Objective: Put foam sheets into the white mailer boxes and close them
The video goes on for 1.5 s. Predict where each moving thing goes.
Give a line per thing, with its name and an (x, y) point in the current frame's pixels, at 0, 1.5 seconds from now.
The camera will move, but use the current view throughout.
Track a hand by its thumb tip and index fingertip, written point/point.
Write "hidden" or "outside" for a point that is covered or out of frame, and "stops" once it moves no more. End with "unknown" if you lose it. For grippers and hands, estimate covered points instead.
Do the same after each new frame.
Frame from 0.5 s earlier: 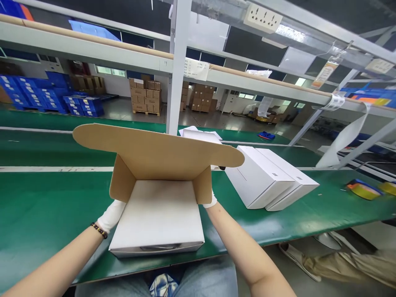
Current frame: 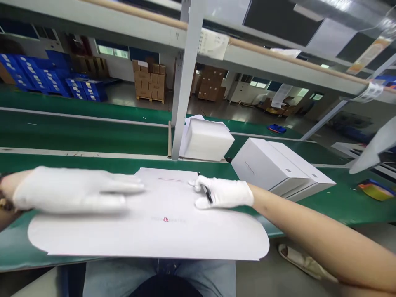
white mailer box: (158, 213) (168, 184)
left hand: (118, 196)/(132, 168) (138, 188)/(131, 180)
right hand: (195, 206)/(199, 195) (197, 194)/(203, 189)

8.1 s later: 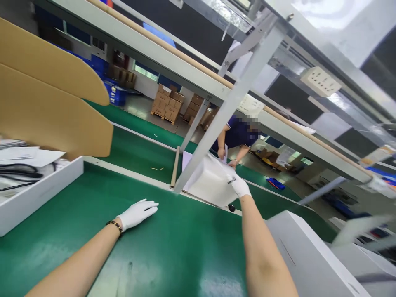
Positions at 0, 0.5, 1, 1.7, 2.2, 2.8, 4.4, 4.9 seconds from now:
white mailer box: (38, 165) outside (103, 206) (172, 233) (174, 230) (169, 228) (176, 232) (177, 228)
white foam sheet: (218, 165) (210, 177) (191, 206) (188, 228) (174, 229) (176, 235) (181, 256) (181, 256)
black marker pen: (231, 181) (226, 206) (210, 280) outside (203, 294) (205, 294) (221, 230) hidden
left hand: (156, 208)/(158, 205) (46, 186)/(39, 179) (132, 267)/(139, 242) (145, 279)/(153, 282) outside/(164, 275) (157, 259)/(168, 246) (174, 197)/(166, 173) unknown

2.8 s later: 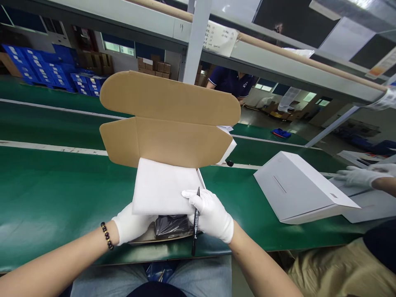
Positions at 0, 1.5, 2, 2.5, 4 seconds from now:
white mailer box: (168, 188) (173, 189) (172, 186) (169, 215) (165, 170)
white foam sheet: (166, 188) (173, 201) (173, 201) hidden hidden
black marker pen: (196, 221) (211, 179) hidden hidden (177, 193)
left hand: (159, 209)/(170, 200) (160, 161)/(150, 144) unknown
right hand: (194, 209)/(182, 197) (205, 166)/(214, 155) (226, 157)/(212, 151) (205, 178)/(202, 178) (176, 197)/(178, 179)

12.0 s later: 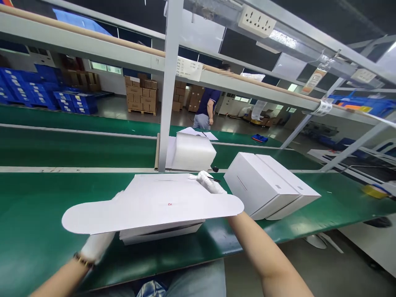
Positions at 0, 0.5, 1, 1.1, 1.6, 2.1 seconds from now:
white mailer box: (162, 206) (162, 200) (162, 217) (162, 217) (157, 182) (157, 191)
black marker pen: hidden (207, 193) (194, 229) (188, 231) (172, 205) (181, 205)
right hand: (200, 173)/(203, 182) (194, 202)/(197, 192) (183, 227)/(180, 206) (181, 232)/(180, 210) (173, 208)/(172, 193) (175, 197)/(179, 186)

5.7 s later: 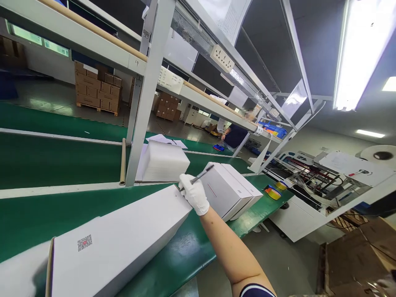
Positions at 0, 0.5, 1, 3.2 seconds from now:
white mailer box: (118, 241) (187, 208) (217, 194) (217, 194)
black marker pen: (199, 176) (236, 262) (198, 221) (162, 216)
right hand: (180, 172)/(181, 186) (223, 279)/(215, 270) (190, 199)/(182, 206) (153, 209)/(159, 204)

